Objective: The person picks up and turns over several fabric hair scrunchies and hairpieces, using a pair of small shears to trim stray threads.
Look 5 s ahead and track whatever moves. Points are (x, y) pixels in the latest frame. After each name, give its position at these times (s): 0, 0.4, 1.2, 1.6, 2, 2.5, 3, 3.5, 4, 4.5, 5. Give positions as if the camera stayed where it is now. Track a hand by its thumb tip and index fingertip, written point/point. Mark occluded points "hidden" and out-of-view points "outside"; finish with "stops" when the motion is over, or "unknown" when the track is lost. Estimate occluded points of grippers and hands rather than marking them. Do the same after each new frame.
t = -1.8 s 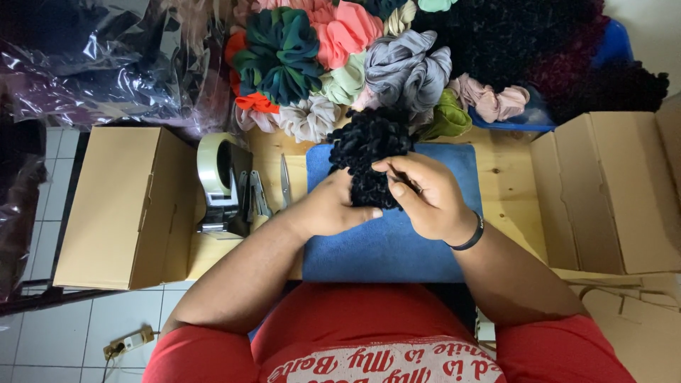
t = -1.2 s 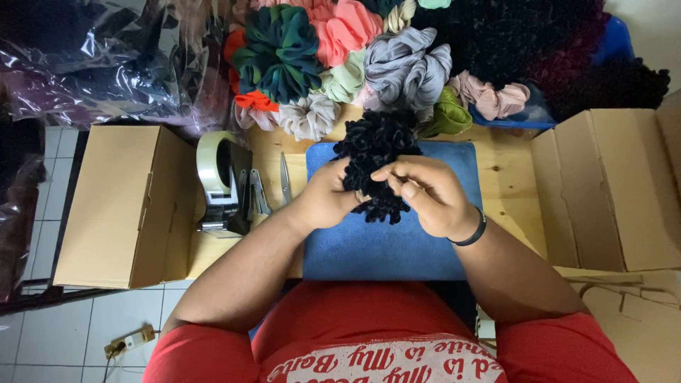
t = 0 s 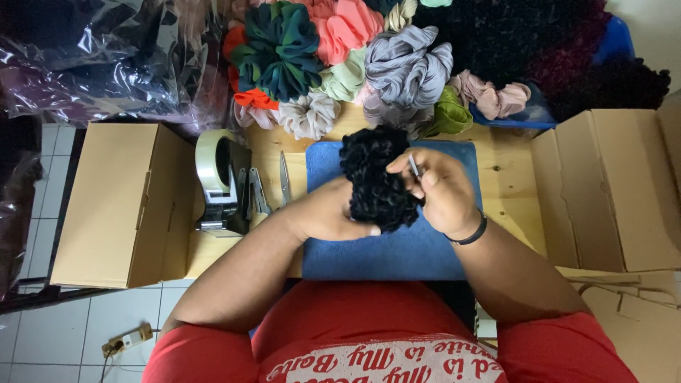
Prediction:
black ruffled scrunchie: (378, 178) (376, 179) (370, 157) (372, 167) (342, 150) (342, 169) (346, 192) (346, 192) (346, 192) (314, 157) (328, 132)
small metal thread shears: (414, 167) (407, 161) (400, 176) (419, 148) (434, 125) (450, 106) (480, 98) (476, 127) (443, 141) (444, 123) (440, 129)
silver-grey satin scrunchie: (408, 66) (408, 66) (408, 66) (408, 66) (408, 66) (408, 66) (406, 53) (442, 84) (405, 170) (407, 145) (390, 192)
left hand: (375, 227)/(388, 188) (376, 206)/(375, 206) (374, 197)/(376, 183) (373, 180)/(369, 177) (354, 189)/(341, 170) (360, 182)/(361, 129) (418, 80)/(430, 58) (416, 80)/(429, 70) (401, 181)/(406, 131) (309, 185)/(308, 156) (316, 134)/(307, 113)
right hand: (432, 172)/(396, 167) (413, 165)/(397, 164) (397, 177)/(378, 173) (389, 176)/(378, 177) (440, 128)/(417, 128) (450, 114)/(435, 108) (474, 102)/(460, 95) (449, 129)/(470, 88) (422, 139)/(413, 134) (425, 114)/(421, 112) (388, 179)/(390, 165)

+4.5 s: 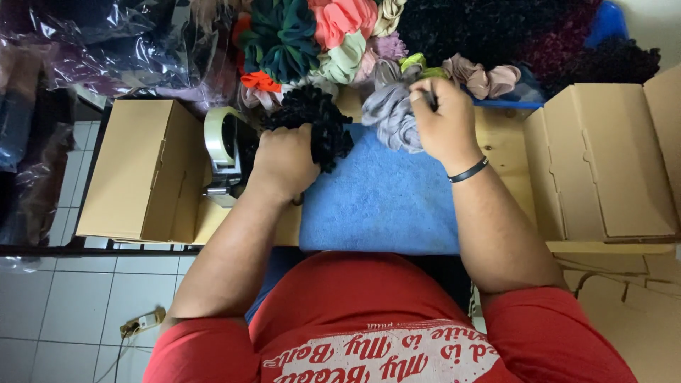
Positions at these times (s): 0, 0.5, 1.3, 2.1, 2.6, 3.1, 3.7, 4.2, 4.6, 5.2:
black ruffled scrunchie: (309, 126) (312, 89) (355, 120) (347, 105) (309, 83) (318, 88) (313, 85) (312, 85) (318, 87) (320, 87)
small metal thread shears: (432, 99) (427, 103) (419, 109) hidden hidden hidden (430, 100) hidden hidden hidden
silver-grey satin scrunchie: (396, 117) (381, 162) (389, 163) (389, 163) (375, 156) (417, 159) (377, 157) (373, 169) (410, 151) (417, 129)
left hand: (308, 160)/(308, 134) (311, 106)/(303, 85) (353, 140)/(359, 129) (367, 153)/(364, 122) (324, 111)/(312, 95) (327, 117)/(320, 98) (327, 115)/(318, 97) (330, 112)/(322, 96) (327, 115)/(323, 101) (329, 113)/(323, 105)
right hand: (415, 90)/(411, 89) (380, 153)/(383, 141) (405, 107)/(403, 80) (407, 119)/(388, 117) (386, 157)/(377, 142) (397, 133)/(392, 119) (413, 98)/(408, 89) (374, 158)/(374, 152) (397, 127)/(393, 115) (431, 93)/(436, 92)

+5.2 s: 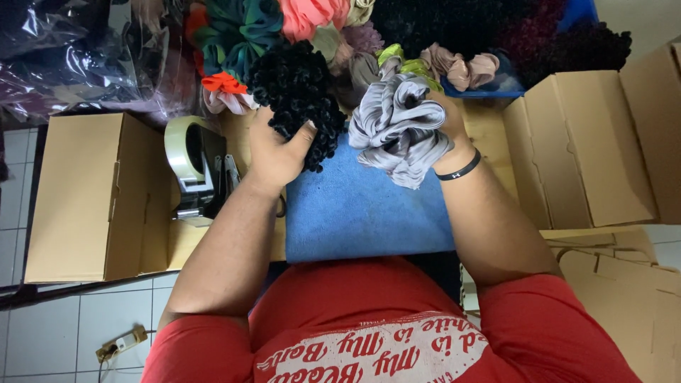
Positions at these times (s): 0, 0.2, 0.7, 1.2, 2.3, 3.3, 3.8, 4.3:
black ruffled scrunchie: (297, 98) (295, 98) (294, 98) (289, 95) (278, 92) (294, 96) (303, 102) (332, 113)
small metal thread shears: hidden hidden hidden (470, 55) (422, 99) (488, 59) (448, 85) (408, 109)
silver-grey satin scrunchie: (399, 128) (415, 107) (421, 96) (431, 26) (369, 34) stops
olive-green satin scrunchie: (413, 67) (413, 67) (413, 67) (413, 67) (413, 67) (413, 67) (353, 207) (369, 209)
left hand: (305, 118)/(298, 110) (303, 116)/(296, 109) (306, 118)/(300, 111) (305, 116)/(294, 115) (289, 110)/(280, 99) (309, 119)/(296, 102) (309, 126)/(303, 116) (332, 136)/(332, 127)
right hand: (411, 88)/(416, 87) (434, 89)/(441, 91) (455, 82)/(464, 94) (451, 55)/(462, 42) (410, 106)/(396, 86) (463, 58)/(461, 56) (346, 204)/(337, 170) (383, 118)/(381, 108)

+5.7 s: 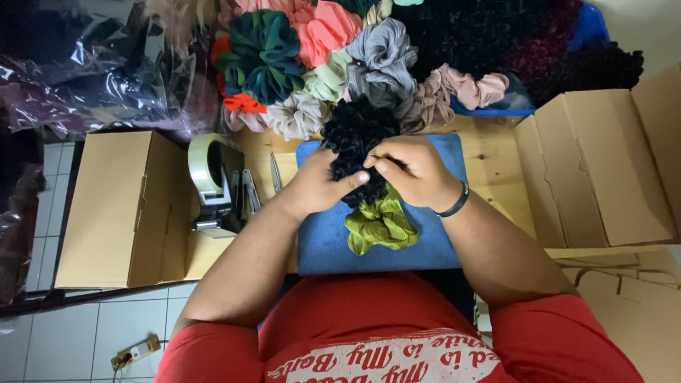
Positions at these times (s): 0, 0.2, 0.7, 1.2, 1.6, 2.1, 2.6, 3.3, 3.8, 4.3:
black ruffled scrunchie: (360, 144) (360, 144) (354, 147) (356, 151) (359, 154) (321, 157) (311, 202) (357, 231) (358, 234) (356, 238)
small metal thread shears: (394, 162) hidden hidden hidden hidden (396, 159) (393, 202) (388, 265) (401, 234) (400, 266)
olive-green satin scrunchie: (380, 224) (380, 224) (380, 224) (380, 224) (380, 224) (380, 224) (385, 183) (383, 160) stops
left hand: (369, 174)/(365, 146) (362, 177)/(363, 165) (354, 156)/(339, 141) (353, 153)/(361, 151) (338, 166)/(346, 140) (307, 185)/(294, 175) (299, 231)/(281, 221) (355, 252)/(354, 225) (349, 257)/(357, 213) (341, 249)/(339, 210)
right hand: (373, 153)/(367, 161) (412, 131)/(389, 130) (381, 154)/(366, 157) (374, 150)/(366, 160) (383, 139)/(375, 159) (374, 173)/(376, 163) (396, 177)/(394, 159) (375, 273)/(364, 262) (401, 239)/(388, 226) (385, 268)/(371, 260)

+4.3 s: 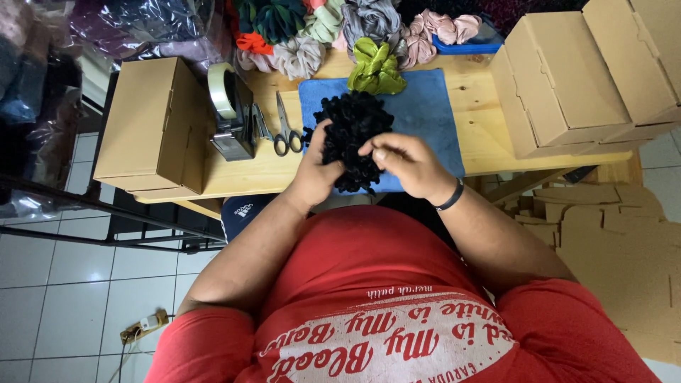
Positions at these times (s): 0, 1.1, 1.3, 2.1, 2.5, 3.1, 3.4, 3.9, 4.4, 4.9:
black ruffled scrunchie: (352, 138) (355, 141) (353, 142) (359, 144) (357, 150) (355, 145) (355, 136) (352, 139) (358, 125) (346, 76)
small metal thread shears: (389, 150) (384, 168) (383, 162) (380, 160) (383, 140) (384, 147) (383, 160) (381, 142) (379, 126) (364, 61)
left hand: (340, 161)/(337, 121) (338, 160)/(338, 122) (343, 165)/(336, 123) (366, 168)/(355, 124) (363, 169)/(353, 127) (372, 170)/(361, 164) (376, 182)/(362, 164) (369, 185)/(361, 139) (360, 170)/(354, 153) (349, 94)/(340, 82)
right hand: (376, 150)/(365, 149) (369, 173)/(359, 173) (369, 168)/(361, 164) (370, 164)/(360, 152) (385, 143)/(373, 141) (372, 145)/(361, 140) (368, 163)/(355, 157) (382, 146)/(375, 142) (380, 127)/(366, 132) (366, 56)/(348, 70)

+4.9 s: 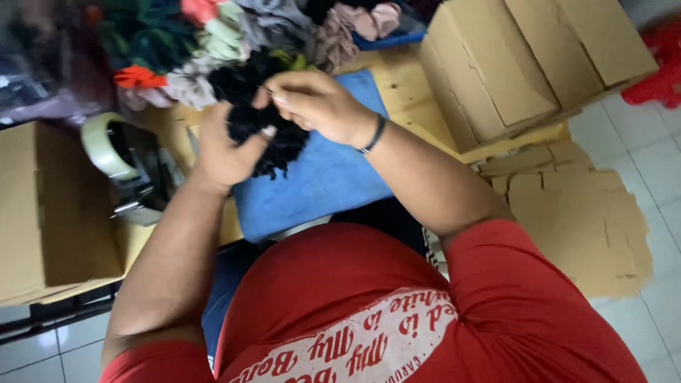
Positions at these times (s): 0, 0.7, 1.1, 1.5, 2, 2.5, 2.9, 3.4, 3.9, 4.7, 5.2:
black ruffled scrunchie: (259, 112) (268, 108) (260, 124) (262, 115) (252, 100) (258, 98) (260, 97) (245, 100) (255, 100) (245, 77) (240, 79)
small metal thread shears: (273, 95) (277, 95) (289, 116) (280, 92) (271, 68) (283, 76) (284, 84) (275, 100) (295, 98) (292, 87) (280, 85)
left hand: (269, 127)/(255, 115) (292, 163)/(285, 120) (272, 154)/(280, 115) (297, 154)/(283, 129) (263, 109)/(256, 105) (267, 122)/(266, 121) (276, 144)/(277, 131) (278, 131)/(255, 113) (275, 131)/(265, 106) (266, 122)/(266, 118) (253, 103)/(265, 96)
right hand: (275, 92)/(259, 107) (273, 100)/(255, 100) (280, 123)/(264, 126) (269, 126)/(257, 123) (267, 75)/(259, 73) (276, 75)/(267, 86) (269, 80)/(259, 94) (258, 97)/(255, 114) (289, 103)/(282, 110) (277, 94)/(260, 84) (267, 83)/(258, 97)

